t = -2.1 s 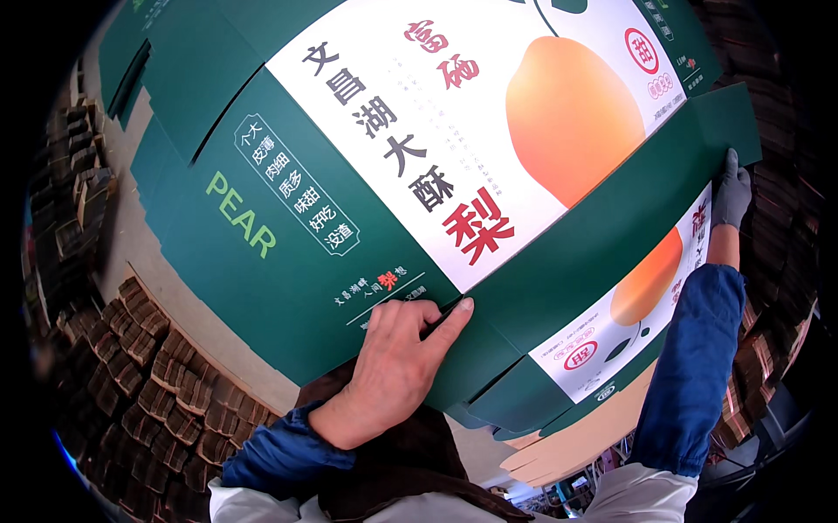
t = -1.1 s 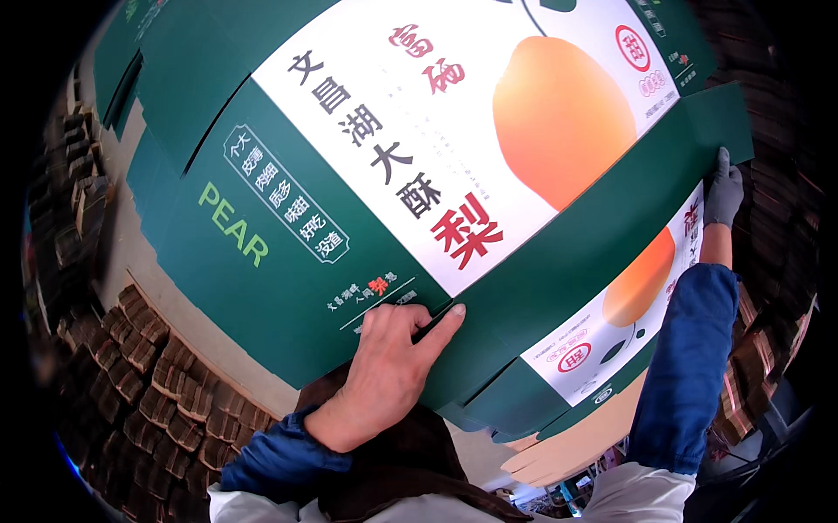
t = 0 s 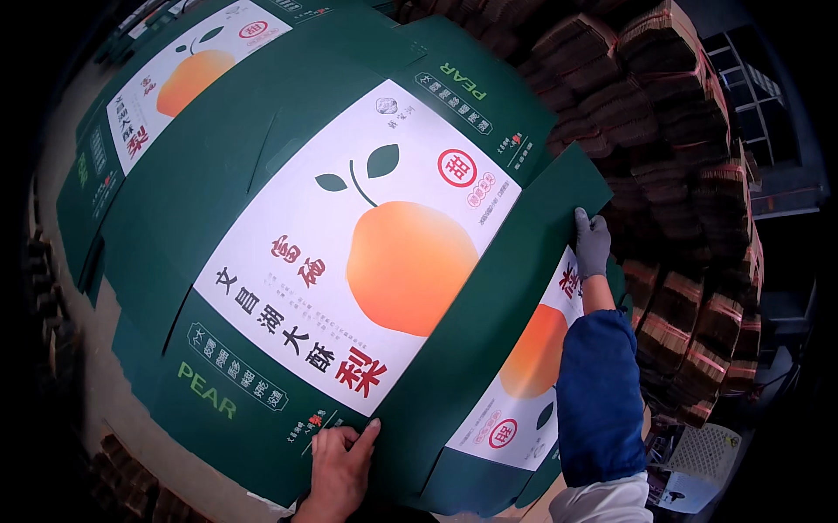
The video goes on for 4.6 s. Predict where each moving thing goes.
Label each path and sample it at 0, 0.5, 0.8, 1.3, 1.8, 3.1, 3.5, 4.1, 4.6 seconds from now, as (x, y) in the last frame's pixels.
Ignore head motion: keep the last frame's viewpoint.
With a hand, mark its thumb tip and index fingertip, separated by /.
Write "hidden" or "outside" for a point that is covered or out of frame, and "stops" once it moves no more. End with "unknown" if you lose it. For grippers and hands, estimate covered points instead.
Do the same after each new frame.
green pear carton sheet with PEAR side panels: (354, 243) (354, 268) (358, 242) (358, 241) (364, 235) stops
green pear carton sheet with rounded handle flap: (526, 360) (530, 364) (522, 361) (520, 359) (521, 355) (521, 351) (525, 355) (537, 376) (537, 376)
left hand: (368, 452)/(379, 425) (363, 453)/(377, 422) (367, 450)/(378, 425) (363, 451)/(374, 425) (368, 448)/(373, 421) (355, 456)/(361, 431) (369, 443)/(377, 419) (257, 390)/(247, 364) (160, 283)/(142, 266)
right hand: (580, 208)/(587, 229) (583, 209)/(586, 226) (576, 210)/(583, 230) (572, 209)/(578, 227) (561, 210)/(570, 226) (443, 212)/(456, 170) (457, 199)/(481, 165) (344, 361)/(357, 315) (371, 367)/(392, 329)

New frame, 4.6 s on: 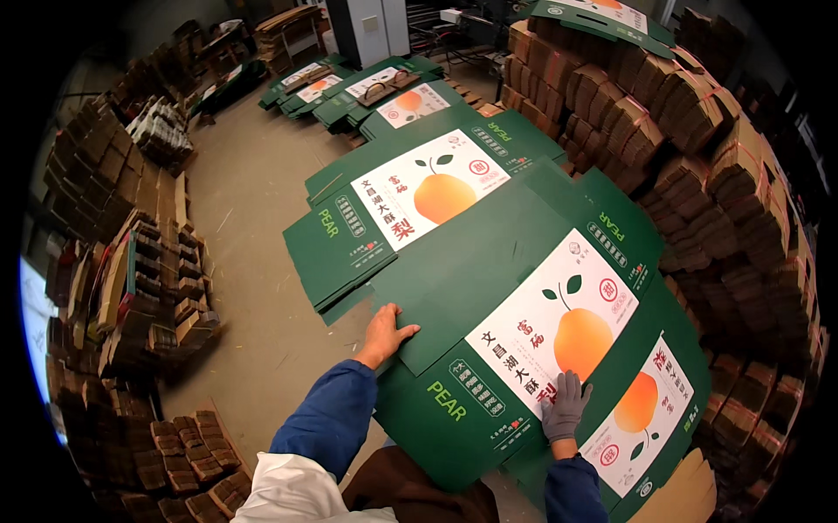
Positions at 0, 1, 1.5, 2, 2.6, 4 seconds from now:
green pear carton sheet with PEAR side panels: (431, 187) (449, 196) (439, 188) (411, 159) (554, 302) (561, 292)
green pear carton sheet with rounded handle flap: (683, 497) (683, 497) (683, 497) (683, 497) (683, 497) outside
left hand: (415, 326)/(397, 312) (319, 282)/(307, 284) (292, 229)/(296, 231) (209, 274)/(219, 264) (391, 412)/(399, 405) outside
right hand: (543, 401)/(562, 378) (538, 445)/(562, 431) (534, 428)/(558, 410) (472, 182)/(457, 181) (571, 350)/(573, 356) outside

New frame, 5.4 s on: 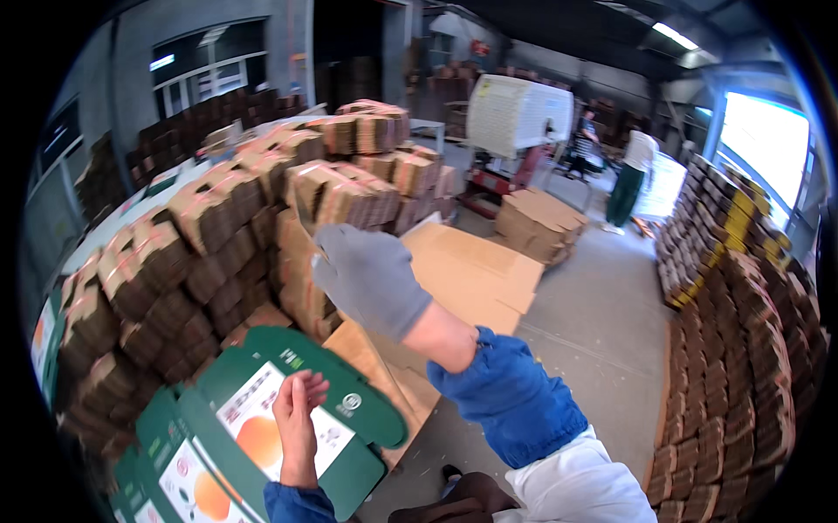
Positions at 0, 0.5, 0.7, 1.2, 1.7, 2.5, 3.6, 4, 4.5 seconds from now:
green pear carton sheet with PEAR side panels: (196, 489) (196, 489) (196, 489) (196, 489) (196, 489) (224, 515) (231, 517) stops
green pear carton sheet with rounded handle flap: (373, 314) (271, 400) (278, 400) (281, 424) (246, 447) (255, 441) stops
left hand: (303, 378)/(317, 374) (241, 457)/(247, 459) (273, 496)/(276, 499) outside outside outside stops
right hand: (329, 258)/(337, 249) (243, 483)/(244, 468) (247, 394)/(254, 392) (230, 352)/(237, 337) (203, 347)/(211, 348) (191, 374)/(195, 365) (193, 386)/(197, 377) stops

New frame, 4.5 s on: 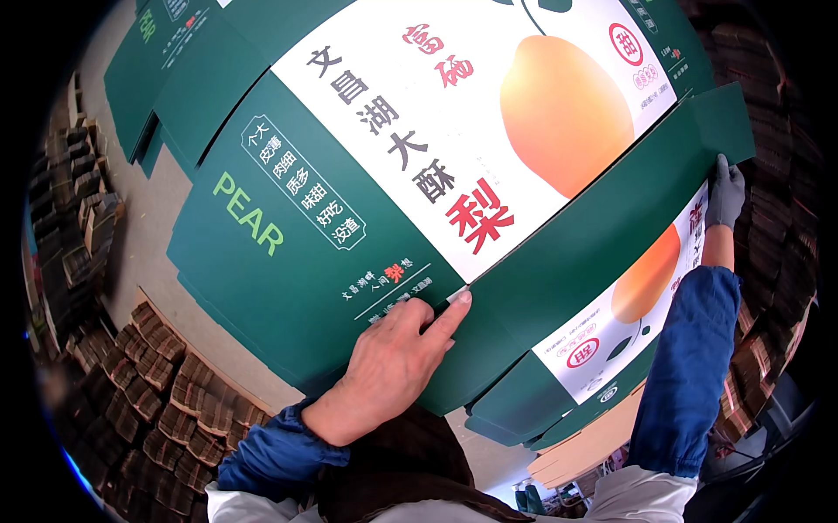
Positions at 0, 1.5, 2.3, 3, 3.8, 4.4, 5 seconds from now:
green pear carton sheet with PEAR side panels: (486, 110) (515, 71) (517, 66) (518, 60) (492, 75) (524, 65) (524, 65)
green pear carton sheet with rounded handle flap: (634, 288) (614, 280) (611, 278) (626, 275) (633, 291) (638, 284) (638, 284)
left hand: (442, 346)/(467, 297) (435, 347)/(453, 300) (434, 342)/(452, 295) (428, 339)/(444, 289) (440, 345)/(459, 299) (292, 223)/(276, 181) (140, 109)/(134, 126)
right hand: (721, 154)/(721, 158) (710, 158)/(714, 164) (704, 157)/(709, 165) (610, 138)/(638, 112) (617, 72)/(644, 50) (462, 202)/(501, 146) (471, 215)/(505, 163)

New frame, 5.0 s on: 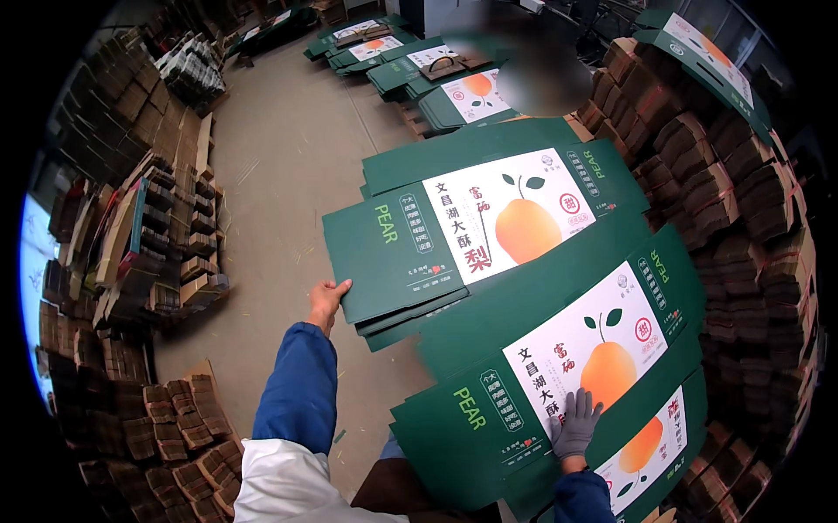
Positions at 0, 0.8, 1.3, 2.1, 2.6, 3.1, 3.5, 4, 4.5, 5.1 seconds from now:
green pear carton sheet with PEAR side panels: (512, 213) (508, 205) (487, 164) (494, 209) (591, 346) (593, 352) (608, 371) stops
left hand: (347, 281)/(335, 288) (335, 250)/(329, 258) (311, 208)/(315, 210) (348, 424)/(352, 416) (430, 462)/(423, 464) (406, 446)/(402, 440) (501, 503)/(510, 491) outside outside outside
right hand: (552, 420)/(572, 397) (552, 420)/(574, 396) (521, 223)/(498, 230) (525, 287)/(520, 278) (583, 407)/(581, 408) (574, 406)/(570, 412) outside outside unknown

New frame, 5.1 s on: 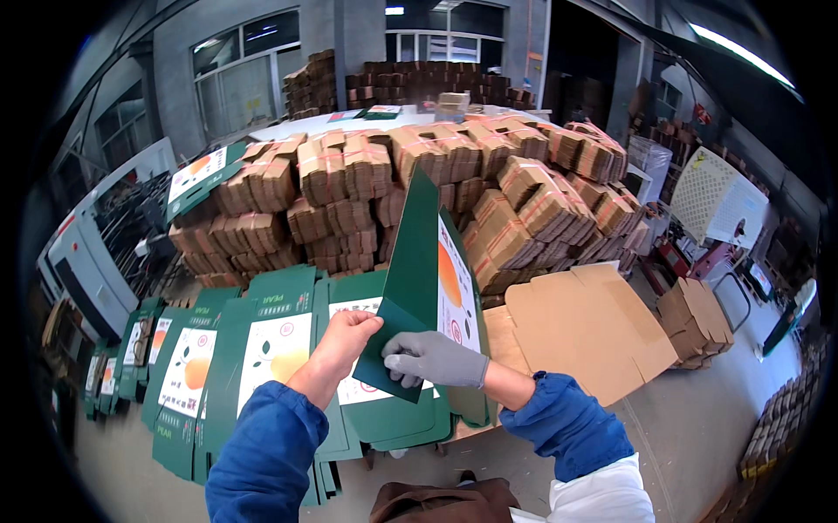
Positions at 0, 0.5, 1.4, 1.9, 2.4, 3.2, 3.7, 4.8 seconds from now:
green pear carton sheet with PEAR side panels: (275, 362) (275, 362) (282, 379) (291, 387) (291, 387) (291, 388) (291, 387) (285, 377)
green pear carton sheet with rounded handle flap: (452, 294) (417, 360) (398, 351) (401, 344) (402, 346) (401, 346) (402, 347) (385, 359)
left hand: (382, 319)/(388, 328) (333, 427)/(337, 430) (328, 440)/(316, 426) (332, 439)/(320, 424) (333, 438)/(319, 422) (332, 438)/(319, 423) (332, 439)/(319, 422) (335, 445)/(324, 431)
right hand: (394, 355)/(397, 360) (383, 294)/(389, 293) (337, 281)/(348, 278) (339, 284)/(350, 280) (340, 286)/(349, 284) (339, 288)/(349, 286) (341, 289)/(351, 286) (343, 294)/(355, 284)

